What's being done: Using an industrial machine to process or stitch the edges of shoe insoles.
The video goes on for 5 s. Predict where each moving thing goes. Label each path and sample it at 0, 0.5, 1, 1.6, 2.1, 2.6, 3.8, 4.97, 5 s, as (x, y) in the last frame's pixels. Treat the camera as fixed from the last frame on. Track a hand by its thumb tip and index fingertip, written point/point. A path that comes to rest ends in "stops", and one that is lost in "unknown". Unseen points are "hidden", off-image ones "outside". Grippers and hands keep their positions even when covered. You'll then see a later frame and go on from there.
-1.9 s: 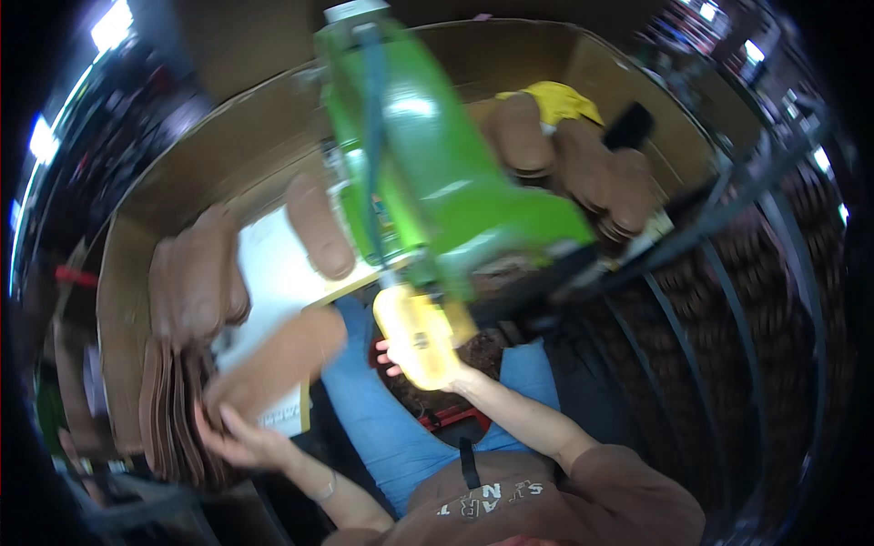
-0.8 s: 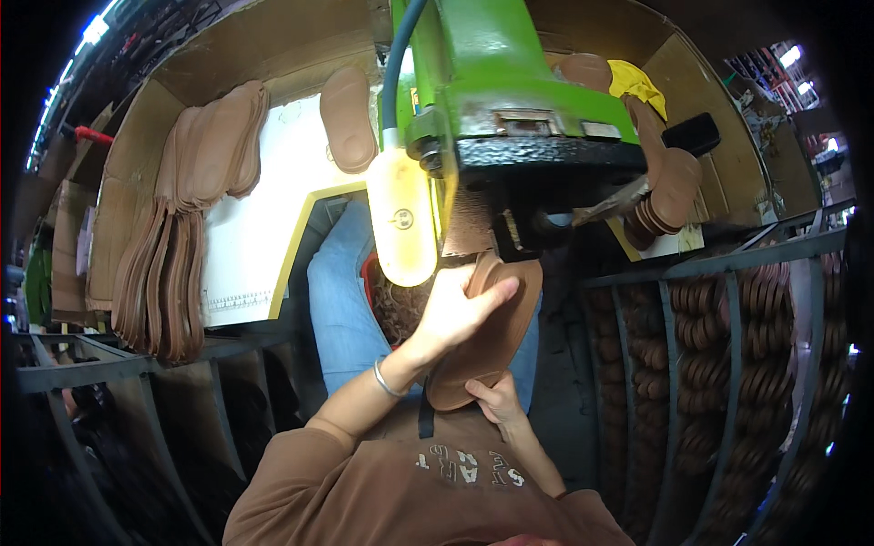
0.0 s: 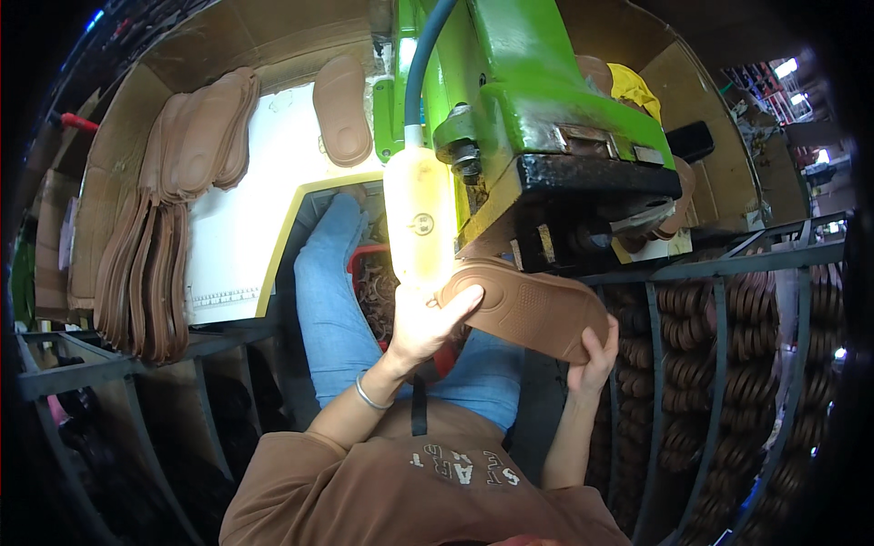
brown insole: (526, 308) (452, 308) (424, 331) (481, 345) (507, 305) (393, 319) (473, 311) (344, 107) (344, 107)
left hand: (478, 296)/(471, 266) (383, 298)/(378, 270) (390, 361)/(396, 328) (446, 308)/(442, 281) (437, 288)/(437, 260) (321, 308)/(302, 304) (413, 302)/(409, 271) (209, 181)/(185, 174) (209, 187)/(186, 182)
right hand: (587, 331)/(599, 312) (552, 290)/(564, 268) (470, 279)/(484, 237) (512, 404)/(515, 387) (597, 273)/(601, 252) (474, 287)/(483, 252) (530, 333)/(538, 317) (358, 170)/(375, 159) (356, 185)/(373, 170)

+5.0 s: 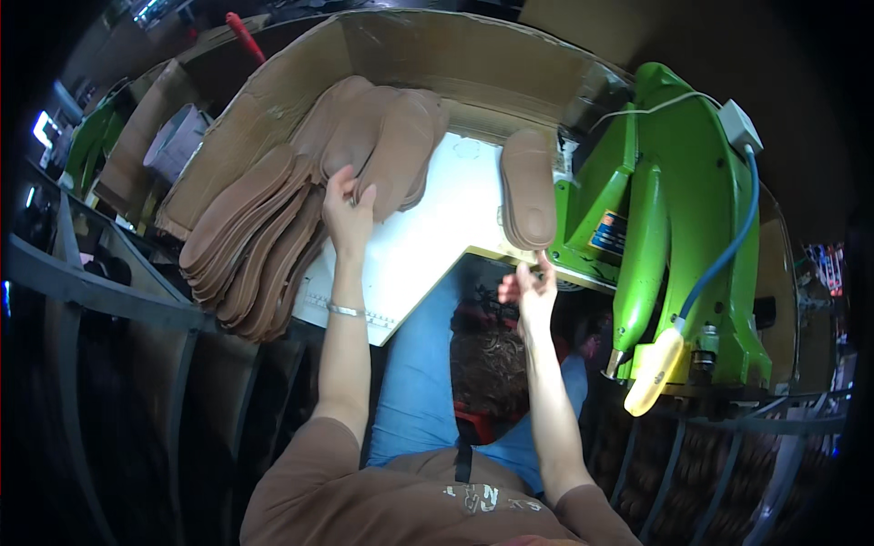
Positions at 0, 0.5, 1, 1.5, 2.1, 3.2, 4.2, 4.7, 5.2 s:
brown insole: (396, 153) (494, 380) (571, 417) (603, 428) (577, 396) (566, 426) (610, 413) (541, 397) (569, 408)
left hand: (378, 189)/(352, 168) (493, 350)/(465, 303) (612, 393)/(602, 386) (604, 402)/(606, 382) (552, 374)/(552, 356) (571, 404)/(574, 392) (573, 396)/(576, 372) (480, 368)/(472, 355) (528, 451)/(531, 430)
right hand: (522, 265)/(533, 254) (531, 413)/(527, 382) (522, 457)/(528, 438) (617, 469)/(629, 452) (652, 392)/(659, 373) (611, 388)/(615, 380) (658, 426)/(662, 417) (611, 389)/(622, 373) (584, 378)/(626, 352)

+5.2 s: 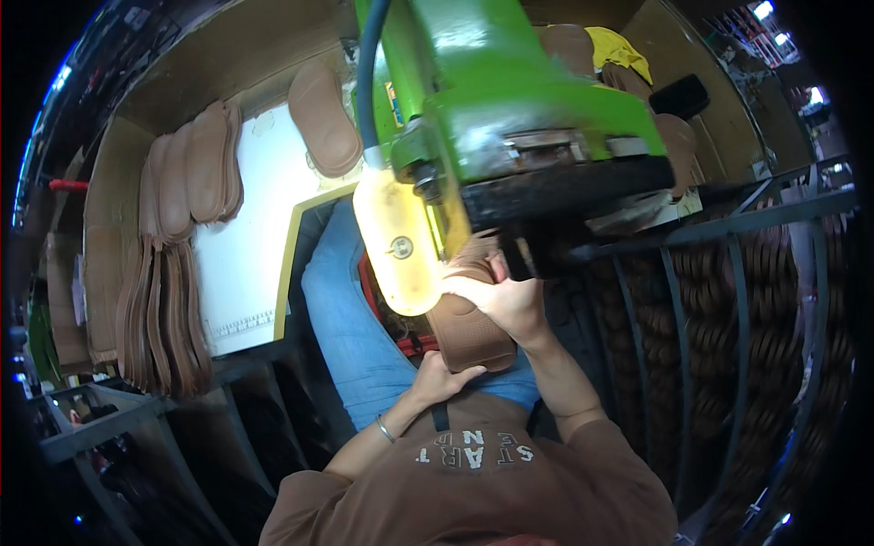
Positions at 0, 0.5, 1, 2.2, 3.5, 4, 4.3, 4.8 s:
brown insole: (471, 314) (581, 154) (511, 55) hidden hidden hidden hidden hidden
brown insole: (209, 161) (209, 161) (221, 156) (501, 331) (423, 341) (499, 340) (526, 315) (441, 312)
left hand: (481, 369)/(474, 346) (227, 208)/(202, 205) (221, 200)/(207, 203) (497, 285)/(496, 273) (392, 385)/(392, 361) (487, 293)/(483, 283) (466, 298)/(460, 276) (388, 316)/(380, 295)
right hand: (440, 283)/(480, 225) (658, 251)/(648, 227) (505, 131)/(496, 122) (511, 389)/(508, 361) (484, 272)/(489, 244) (505, 403)/(502, 382) (605, 333)/(602, 321) (561, 252)/(558, 223)

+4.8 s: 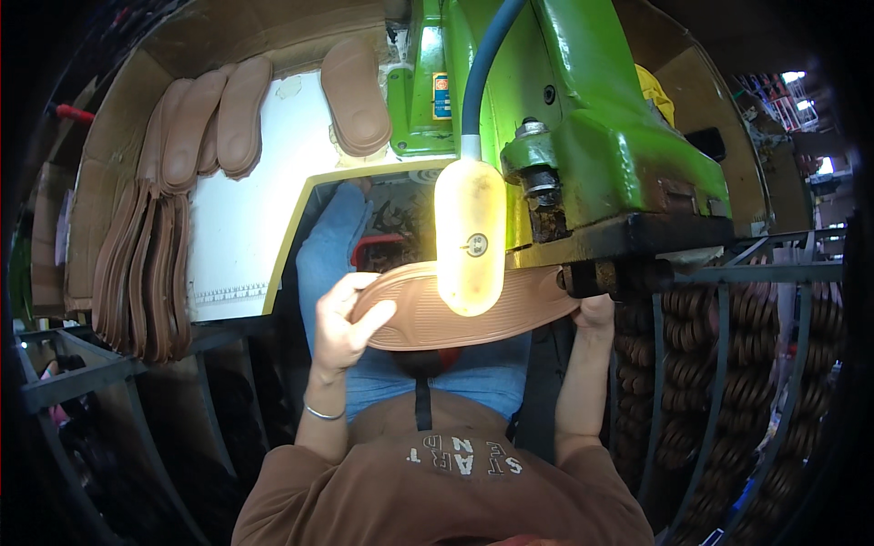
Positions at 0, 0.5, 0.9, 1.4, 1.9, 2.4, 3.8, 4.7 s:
brown insole: (462, 311) (557, 309) (476, 311) (433, 332) (467, 331) (485, 343) (288, 124) (288, 124)
brown insole: (242, 116) (242, 116) (242, 116) (242, 116) (242, 116) (242, 116) (420, 323) (511, 339)
left hand: (391, 305)/(386, 283) (489, 285)/(486, 280) (411, 293)/(404, 275) (381, 360)/(381, 347) (387, 306)/(402, 322) (476, 296)/(469, 285) (390, 355)/(366, 259) (479, 316)/(468, 282)
right hand: (569, 272)/(570, 243) (632, 307)/(631, 291) (583, 276)/(580, 260) (472, 283)/(492, 251) (506, 305)/(551, 289) (504, 279)/(528, 257) (503, 359)/(494, 338) (519, 399)/(515, 384)

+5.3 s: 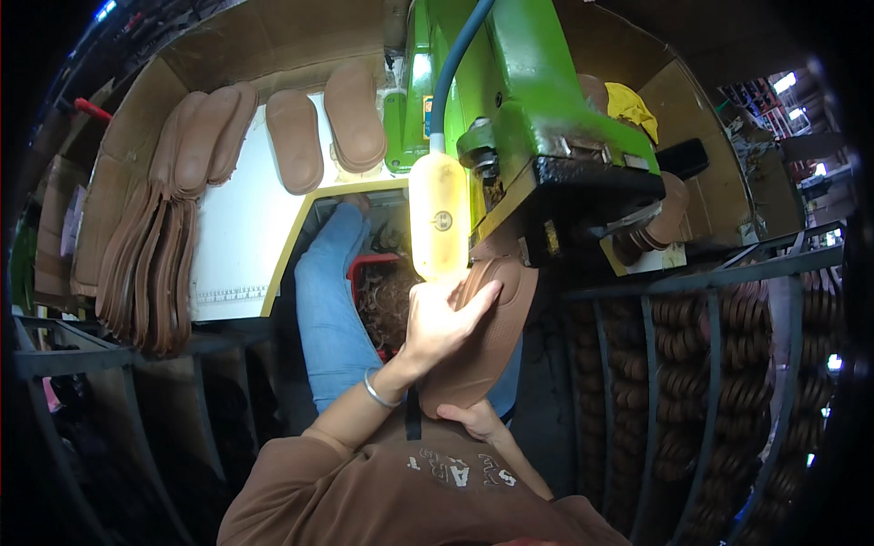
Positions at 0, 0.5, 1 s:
brown insole: (481, 339) (520, 319) (450, 301)
left hand: (494, 288)/(487, 276) (479, 305)/(472, 278) (394, 306)/(390, 286)
right hand: (440, 410)/(438, 385) (569, 362)/(576, 343) (560, 289)/(568, 274)

